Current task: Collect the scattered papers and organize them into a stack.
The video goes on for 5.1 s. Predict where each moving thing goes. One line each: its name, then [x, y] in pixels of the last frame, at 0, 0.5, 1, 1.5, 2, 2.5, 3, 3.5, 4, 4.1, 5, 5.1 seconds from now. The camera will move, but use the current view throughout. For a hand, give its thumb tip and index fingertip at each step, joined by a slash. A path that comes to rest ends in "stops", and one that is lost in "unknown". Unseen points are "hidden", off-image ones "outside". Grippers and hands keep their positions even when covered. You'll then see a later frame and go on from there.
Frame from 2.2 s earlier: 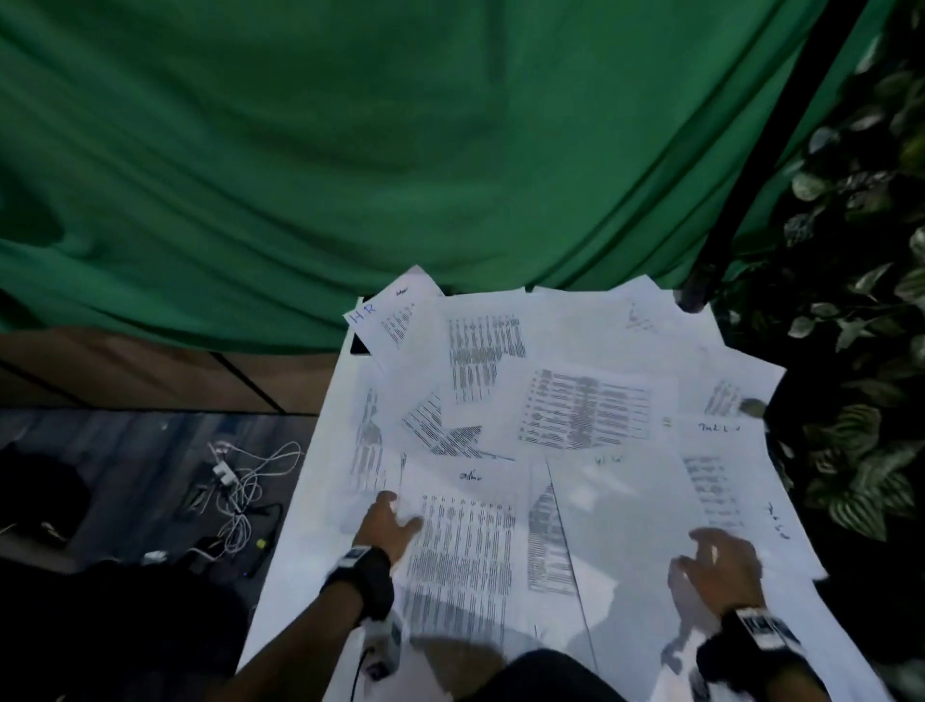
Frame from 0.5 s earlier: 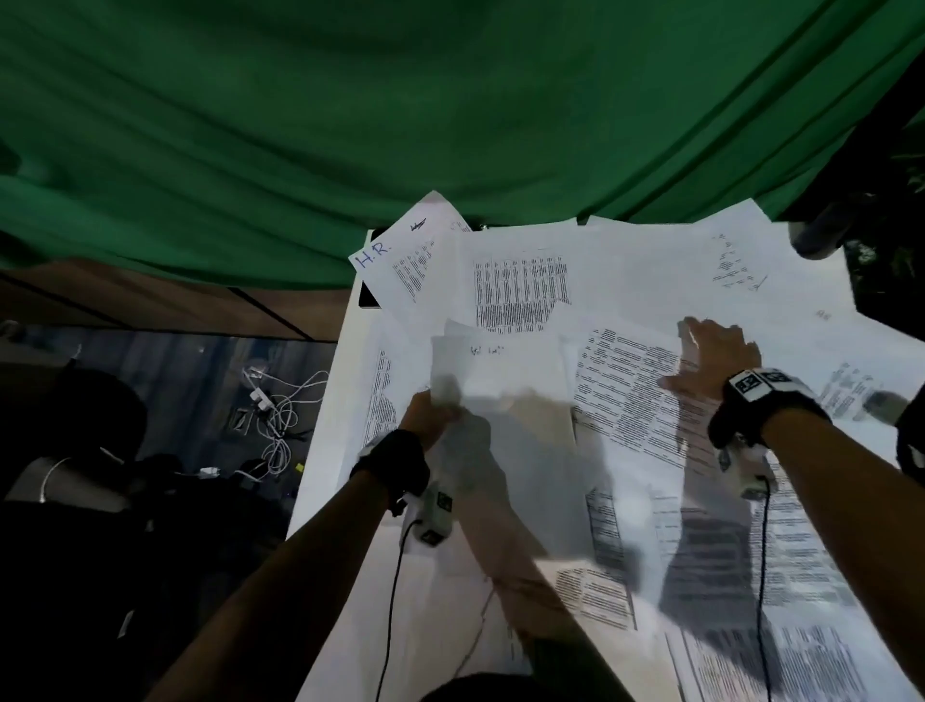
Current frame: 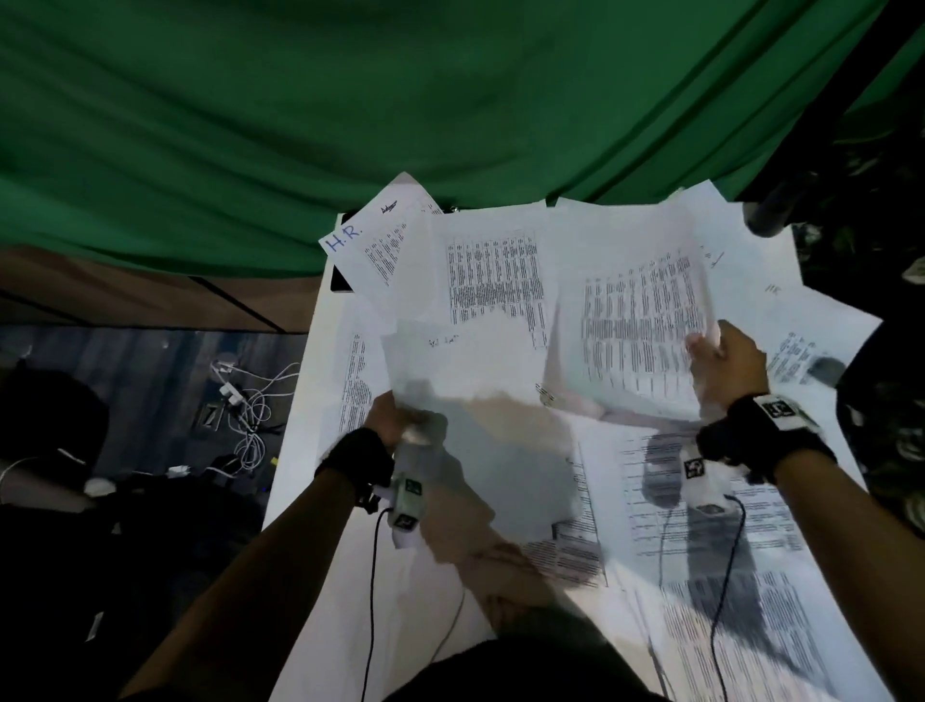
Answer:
stack of white papers: [477, 427] [525, 458] [525, 451] [520, 464] [529, 483] [530, 514] [583, 547] [556, 504] [559, 516] [558, 521] [547, 492] [533, 487]
sheet with printed table: [633, 321] [541, 464] [524, 458] [522, 475] [525, 496] [530, 531] [578, 569] [556, 523] hidden hidden hidden hidden
printed sheets headed Task List: [708, 499] [708, 499] [727, 496] [769, 534] [743, 556] [849, 649] [773, 651] [824, 546] [604, 564] [603, 578] [556, 511] [540, 503]
left hand: [434, 426]/[427, 410] [491, 421]/[480, 407] [469, 422]/[468, 410] [469, 427]/[465, 419] [476, 444]/[470, 432] [478, 481]/[470, 447] [526, 504]/[526, 479] [498, 468]/[490, 443] [492, 443]/[481, 442] [493, 439]/[480, 443] [522, 472]/[489, 452] [504, 466]/[471, 443]
right hand: [694, 333]/[698, 351] [598, 463]/[609, 449] [839, 528]/[860, 555] [878, 448]/[889, 448] [798, 565]/[826, 573] outside [811, 675]/[879, 688] [919, 575]/[899, 575] [662, 543]/[670, 575] [649, 553]/[661, 582] [619, 514]/[623, 513] [663, 510]/[669, 511]

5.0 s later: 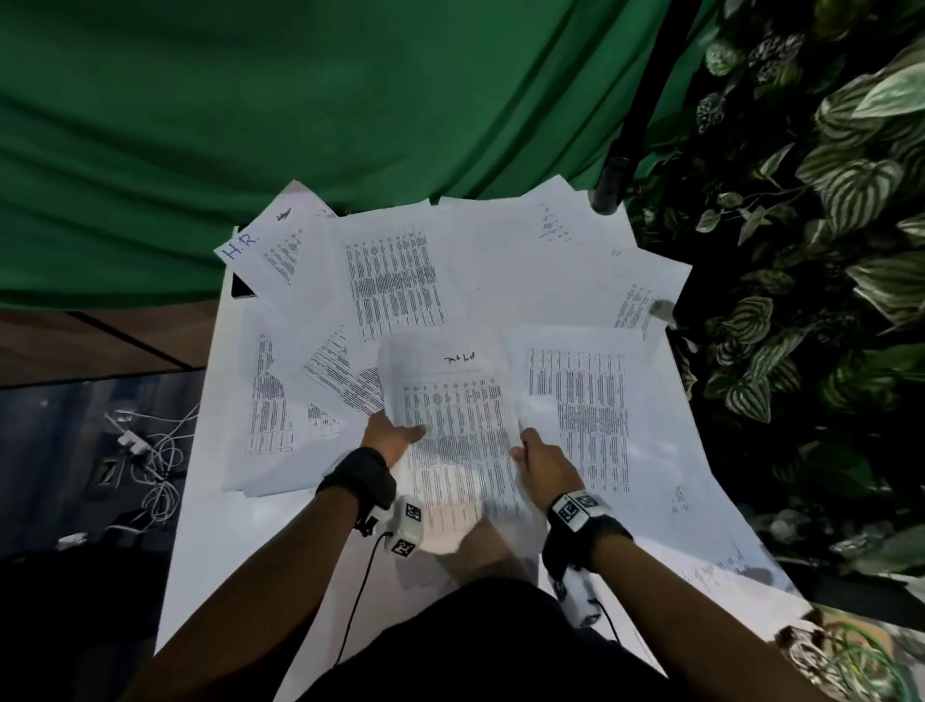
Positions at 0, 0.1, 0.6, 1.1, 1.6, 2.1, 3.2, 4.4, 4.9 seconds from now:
stack of white papers: [455, 441] [443, 441] [419, 442] [327, 464] [263, 451] [281, 422] [287, 440] [289, 405] [286, 423]
printed sheets headed Task List: [458, 446] [444, 444] [421, 445] [330, 471] [264, 458] [285, 425] [289, 447] [290, 410] [291, 425]
printed sheets marked IT: [581, 412] [581, 412] [555, 416] [625, 271] [418, 388] [392, 340] [386, 395] [377, 293] [483, 265]
left hand: [430, 426]/[401, 419] [413, 424]/[384, 413] [382, 436]/[367, 415] [273, 468]/[249, 438] [198, 473]/[191, 460] [230, 417]/[221, 413] [238, 449]/[225, 447] [243, 406]/[236, 402] [236, 426]/[232, 424]
right hand: [516, 446]/[522, 447] [551, 435]/[557, 436] [613, 427]/[618, 430] [667, 301]/[687, 300] [448, 359]/[471, 358] [415, 311]/[435, 312] [414, 364]/[416, 330] [377, 267]/[394, 251] [510, 261]/[523, 272]

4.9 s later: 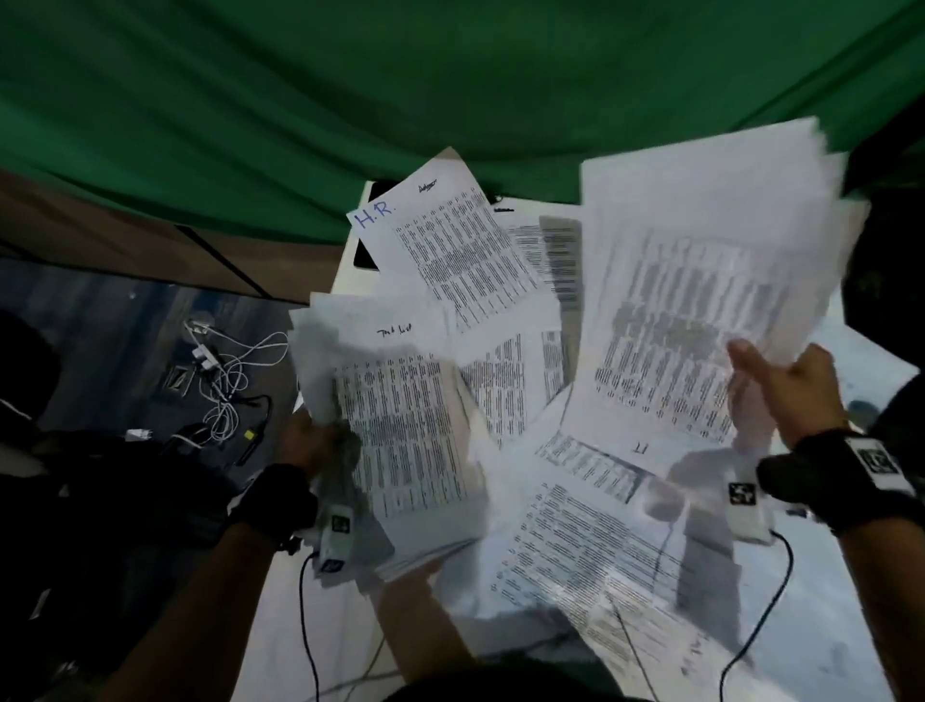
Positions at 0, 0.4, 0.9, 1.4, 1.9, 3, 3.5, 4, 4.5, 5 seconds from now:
stack of white papers: [393, 431] [377, 453] [382, 471] [410, 467] [473, 451] [453, 508] [440, 493] [496, 510] [531, 533] [534, 548]
printed sheets headed Task List: [397, 434] [378, 461] [382, 484] [412, 479] [472, 455] [451, 520] hidden hidden hidden hidden
printed sheets marked IT: [687, 326] [906, 481] [587, 620] [719, 524] [705, 459] [689, 520] [562, 509] [502, 529] [528, 554] [531, 572]
mostly blank white sheets: hidden hidden hidden hidden hidden hidden hidden [812, 697] [737, 674] outside
left hand: [342, 423]/[338, 418] [323, 463]/[314, 442] [326, 475]/[315, 450] [361, 469]/[351, 449] [421, 422]/[427, 395] [398, 496]/[398, 454] [445, 467]/[433, 459] [457, 494]/[414, 464] [484, 502]/[474, 463] [492, 518]/[478, 483]
right hand: [732, 334]/[738, 349] outside/[918, 514] [624, 588]/[618, 554] [767, 556]/[785, 569] [751, 469]/[763, 480] [733, 544]/[733, 522] [612, 529]/[635, 480] [708, 533]/[716, 512] [782, 652]/[863, 687] outside

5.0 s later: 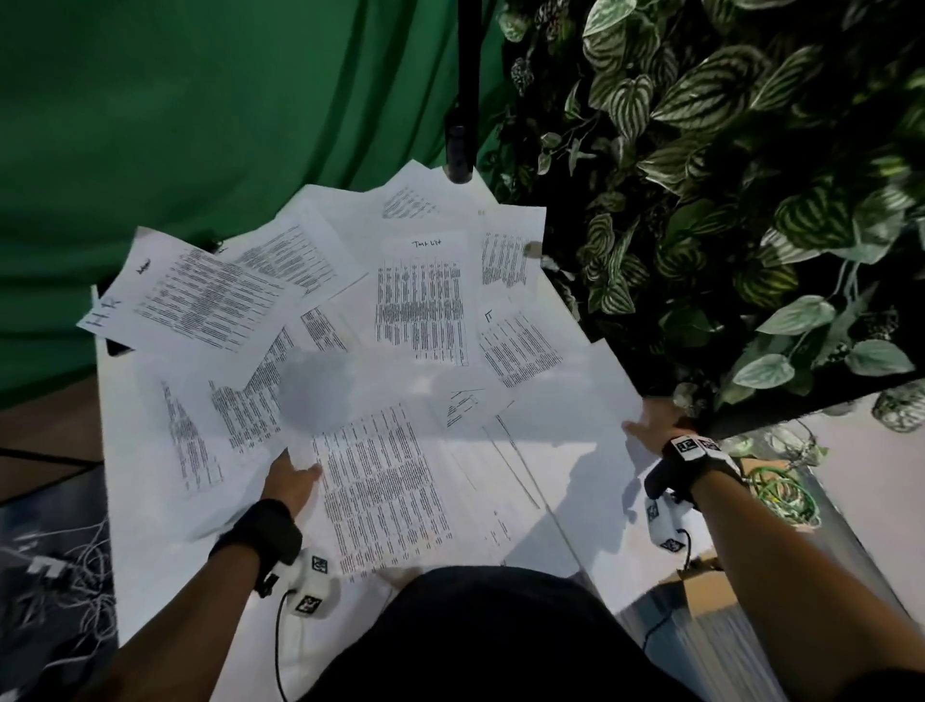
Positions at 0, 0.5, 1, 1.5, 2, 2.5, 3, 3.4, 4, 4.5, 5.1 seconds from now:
stack of white papers: [376, 470] [383, 473] [379, 475] [320, 436] [330, 452] [343, 442] [351, 453] [318, 468] [314, 476] [276, 496] [307, 483]
printed sheets marked IT: [383, 489] [387, 490] [385, 495] [324, 450] [330, 463] [348, 448] hidden hidden hidden hidden hidden
mostly blank white sheets: [578, 456] [611, 412] [583, 237] [485, 313] [428, 324] [464, 301] [349, 450] [316, 465] [311, 474] [273, 497] [301, 485]
sheets with printed table: hidden hidden hidden hidden hidden hidden [441, 366] [419, 387] [458, 316] [436, 430] [475, 332]
left hand: [322, 466]/[305, 452] [335, 474]/[304, 453] [336, 475]/[307, 458] [262, 458]/[247, 447] [268, 468]/[256, 461] [280, 437]/[254, 462] [316, 467]/[305, 461] [262, 482]/[216, 495] [261, 483]/[225, 492] [217, 520]/[198, 515] [241, 497]/[225, 486]
right hand: [626, 422]/[647, 408] [610, 338]/[635, 345] [621, 225]/[619, 196] [494, 306]/[520, 305] [453, 307]/[473, 304] [472, 330]/[481, 307] [396, 427]/[396, 406] [465, 402]/[486, 394] [490, 314]/[503, 321] [471, 441]/[496, 429] [496, 351]/[532, 264]

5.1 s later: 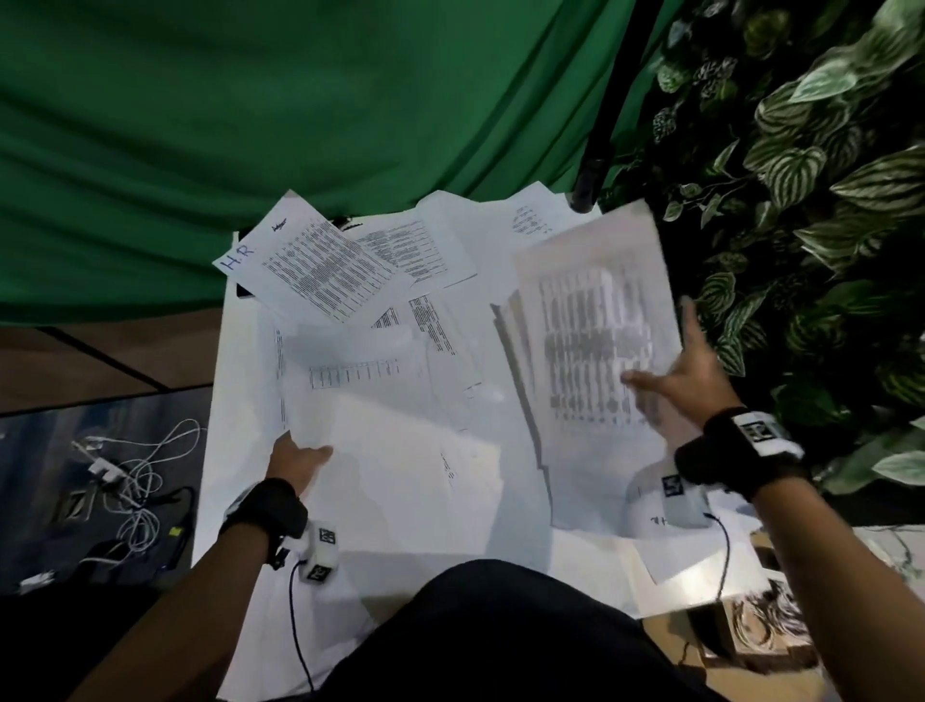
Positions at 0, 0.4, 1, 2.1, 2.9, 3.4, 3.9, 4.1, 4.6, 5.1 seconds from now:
stack of white papers: [387, 456] [406, 447] [423, 426] [422, 428] [395, 416] [389, 415] [412, 414] [400, 420] [370, 418] [362, 426]
mostly blank white sheets: [387, 456] [406, 447] hidden hidden hidden hidden hidden hidden hidden hidden
sheets with printed table: [600, 355] [548, 358] [427, 422] [427, 425] [402, 411] hidden hidden hidden hidden hidden
printed sheets marked IT: [654, 374] [654, 374] [654, 374] [617, 427] [590, 239] [434, 385] [429, 393] [412, 401] [382, 394] [370, 397]
blank white sheet: hidden hidden hidden hidden hidden [529, 300] [529, 300] [529, 300] [529, 300] [512, 284]
left hand: [331, 452]/[316, 438] [381, 423]/[368, 415] [399, 433]/[365, 432] [392, 433]/[365, 437] [367, 417]/[323, 415] [332, 371]/[338, 399] [364, 427]/[360, 421] [374, 406]/[369, 409] [331, 431]/[319, 429] [310, 439]/[307, 429]
right hand: [617, 378]/[669, 304] [567, 386]/[582, 347] [490, 410]/[496, 383] [641, 440]/[668, 430] [619, 273]/[622, 249] [462, 420]/[469, 382] [468, 399]/[478, 381] [438, 412]/[451, 387] [554, 323]/[589, 308] [517, 320]/[531, 309]

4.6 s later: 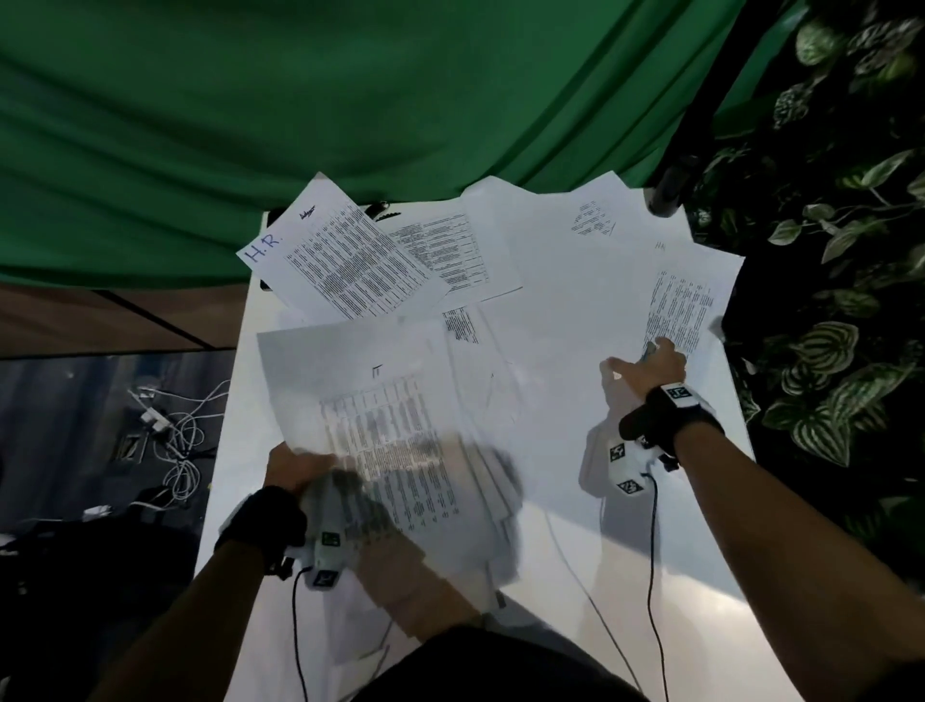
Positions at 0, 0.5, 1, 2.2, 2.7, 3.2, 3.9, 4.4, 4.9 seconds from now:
stack of white papers: [383, 449] [375, 453] [365, 455] [379, 473] [355, 456] [351, 464] [397, 464] [396, 478] [384, 468]
blank white sheet: [578, 330] [560, 325] [627, 320] [361, 479] [345, 454] [343, 460] [389, 475] hidden hidden
bunch of printed sheets: [465, 330] [465, 330] [465, 330] [465, 330] [463, 352] [449, 369] [610, 514] [428, 484] [380, 481]
left hand: [340, 460]/[327, 459] [319, 463]/[316, 452] [320, 471]/[311, 470] [254, 433]/[289, 444] [316, 455]/[305, 459] [298, 457]/[282, 455] [324, 470]/[308, 449] [304, 433]/[326, 443] [349, 467]/[337, 463]
right hand: [607, 361]/[653, 344] [562, 353]/[581, 338] [723, 334]/[733, 329] [464, 450]/[465, 427] [502, 380]/[513, 366] [463, 377]/[489, 349] [675, 496]/[678, 473] [497, 469]/[533, 410] [469, 459]/[480, 434]

